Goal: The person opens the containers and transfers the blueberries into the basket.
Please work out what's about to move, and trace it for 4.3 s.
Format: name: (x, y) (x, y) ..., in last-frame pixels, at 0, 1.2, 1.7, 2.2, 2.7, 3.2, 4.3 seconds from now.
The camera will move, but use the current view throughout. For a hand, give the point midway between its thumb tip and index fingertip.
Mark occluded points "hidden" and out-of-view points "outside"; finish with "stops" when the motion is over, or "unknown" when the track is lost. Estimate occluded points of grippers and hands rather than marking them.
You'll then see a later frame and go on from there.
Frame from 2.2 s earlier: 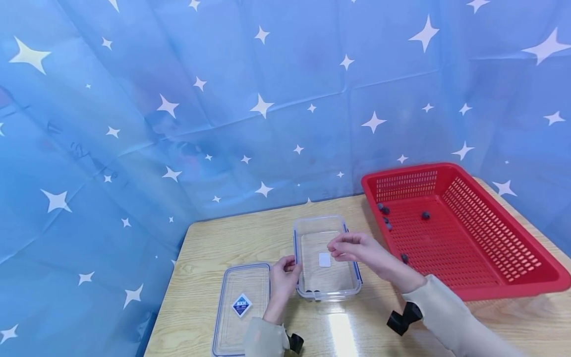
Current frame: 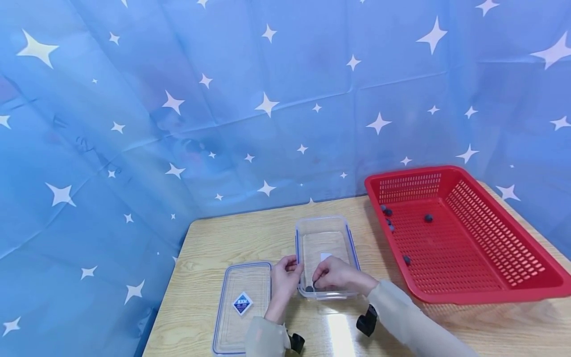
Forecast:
dark blueberry: (316, 286) (340, 229) (369, 207) (398, 195) (411, 191) (412, 199) (397, 237)
right hand: (323, 286) (348, 229) (376, 207) (406, 195) (422, 191) (421, 198) (413, 200)

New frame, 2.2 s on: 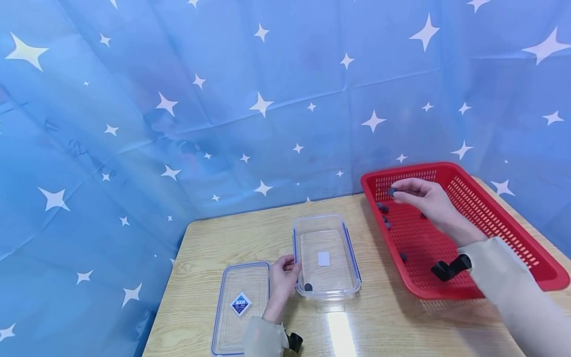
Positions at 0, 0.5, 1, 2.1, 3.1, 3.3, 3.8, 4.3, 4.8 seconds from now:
dark blueberry: (393, 192) (406, 188) (407, 196) (393, 235) stops
right hand: (401, 192) (417, 188) (416, 195) (409, 197) (374, 203) (366, 209) (346, 228) (331, 247) (320, 262)

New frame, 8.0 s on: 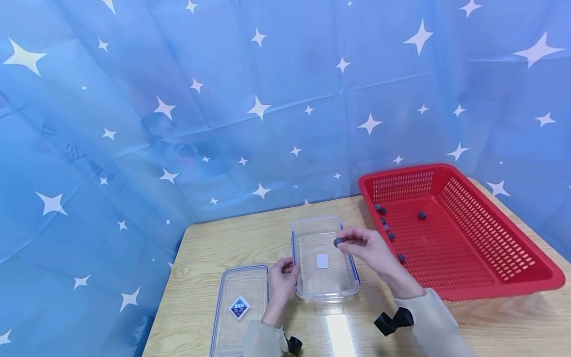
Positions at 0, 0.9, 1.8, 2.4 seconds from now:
dark blueberry: (338, 242) (397, 198) (400, 185) (402, 197)
right hand: (346, 242) (406, 201) (407, 186) (408, 196)

